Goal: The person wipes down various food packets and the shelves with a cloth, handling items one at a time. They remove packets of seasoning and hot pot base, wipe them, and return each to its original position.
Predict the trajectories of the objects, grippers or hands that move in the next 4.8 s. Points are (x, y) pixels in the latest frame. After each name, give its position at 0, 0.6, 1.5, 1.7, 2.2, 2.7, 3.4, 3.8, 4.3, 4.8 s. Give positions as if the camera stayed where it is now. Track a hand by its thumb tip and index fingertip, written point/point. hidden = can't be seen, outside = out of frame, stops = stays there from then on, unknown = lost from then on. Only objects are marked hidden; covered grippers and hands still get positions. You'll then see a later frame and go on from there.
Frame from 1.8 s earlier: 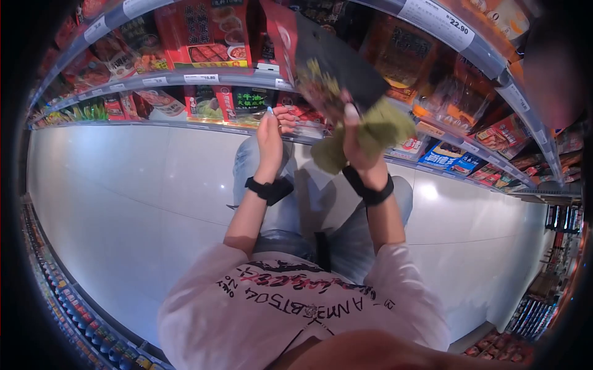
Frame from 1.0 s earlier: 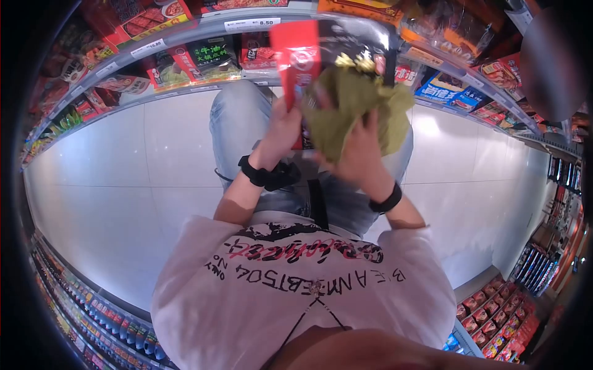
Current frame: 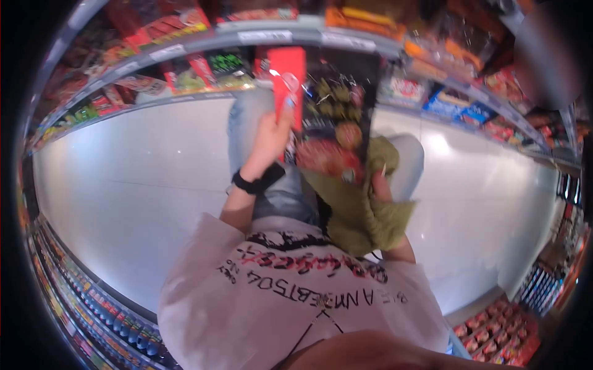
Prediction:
green cloth: (361, 202) (298, 31) (334, 92) (327, 154) (348, 137) (355, 143) (336, 132) stops
black and red hot pot base packet: (324, 113) outside outside outside stops
orange seasoning packet: (456, 42) (456, 42) (456, 42) (456, 42) (456, 42) (456, 42) (446, 25) (446, 34) (458, 29) (456, 28)
left hand: (291, 108)/(292, 126) (213, 48)/(218, 37) (247, 36)/(230, 9) (274, 13)/(256, 1) (316, 131)/(335, 95) (352, 125)/(347, 127) (337, 120)/(329, 127) (341, 123)/(333, 130) (340, 123)/(333, 127) (339, 122)/(327, 127)
right hand: (382, 162)/(360, 139) outside (346, 92)/(344, 78) (345, 132)/(338, 124) (352, 129)/(351, 119) (483, 63)/(495, 66) (449, 34)/(479, 26) (491, 42)/(493, 42) (434, 27)/(444, 37) (424, 19)/(434, 31)

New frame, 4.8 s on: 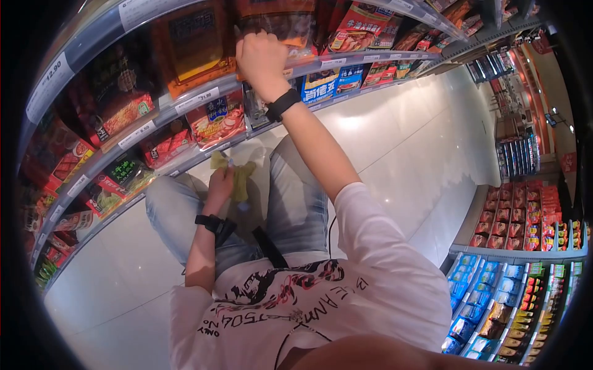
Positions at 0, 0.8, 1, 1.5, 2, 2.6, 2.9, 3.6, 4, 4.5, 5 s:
green cloth: (236, 176) (236, 151) (281, 146) hidden hidden (258, 201) (269, 157) (316, 145) (300, 152) (307, 153) (306, 153)
orange seasoning packet: (276, 26) (259, 158) (261, 190) (262, 196) (278, 176) (270, 159) (277, 190) (276, 133) (285, 41) (291, 32) (298, 33)
left hand: (231, 166)/(227, 176) (222, 162)/(231, 152) (229, 165)/(251, 157) (221, 169)/(243, 164) (250, 171)/(264, 169) (236, 170)/(254, 164) (245, 180)/(259, 174) (267, 150)/(265, 146) (271, 33)/(267, 32) (276, 17)/(269, 11) (286, 22)/(272, 13)
right hand: (242, 41)/(255, 44) (263, 173)/(269, 176) (230, 196)/(240, 201) (306, 174)/(298, 167) (306, 158)/(297, 158) (284, 211)/(272, 206) (287, 179)/(280, 154) (324, 146)/(310, 146) (317, 149)/(306, 151) (325, 148)/(312, 154) (324, 150)/(311, 153)

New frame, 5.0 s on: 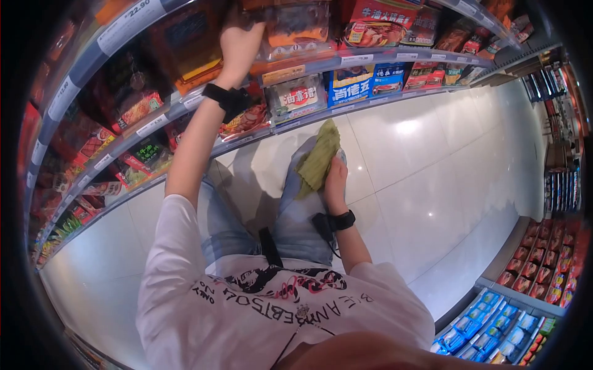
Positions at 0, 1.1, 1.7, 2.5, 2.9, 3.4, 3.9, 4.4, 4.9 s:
green cloth: (318, 157) (257, 150) (264, 147) (291, 118) (236, 152) (245, 222) (285, 188) (270, 196) (275, 189)
orange seasoning packet: (295, 26) (283, 65) hidden hidden hidden hidden hidden hidden hidden
red hot pot base packet with blue label: (245, 118) (245, 118) (243, 107) (253, 142) (206, 127) (220, 184) (239, 112) (245, 109) (237, 112)
left hand: (273, 15)/(263, 8) (249, 151)/(249, 151) (209, 108)/(206, 111) (235, 145)/(239, 154) (186, 163)/(195, 151) (195, 174)/(207, 172) (210, 111)/(212, 115) (215, 107)/(217, 112) (255, 115)/(253, 107)
right hand: (337, 156)/(325, 157) (259, 153)/(254, 155) (281, 136)/(275, 139) (264, 152)/(268, 124) (237, 196)/(231, 162) (248, 205)/(228, 208) (317, 180)/(294, 176) (304, 188)/(283, 185) (309, 180)/(291, 176)

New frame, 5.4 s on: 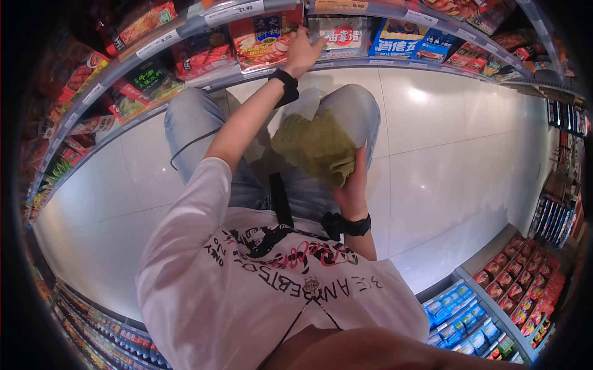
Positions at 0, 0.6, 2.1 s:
white and blue seasoning packet: (340, 37) (349, 38) (340, 63)
left hand: (326, 41)/(307, 33) (340, 29)/(334, 31) (324, 55)/(324, 48)
right hand: (363, 147)/(340, 135) (373, 148)/(352, 132) (340, 178)/(339, 153)

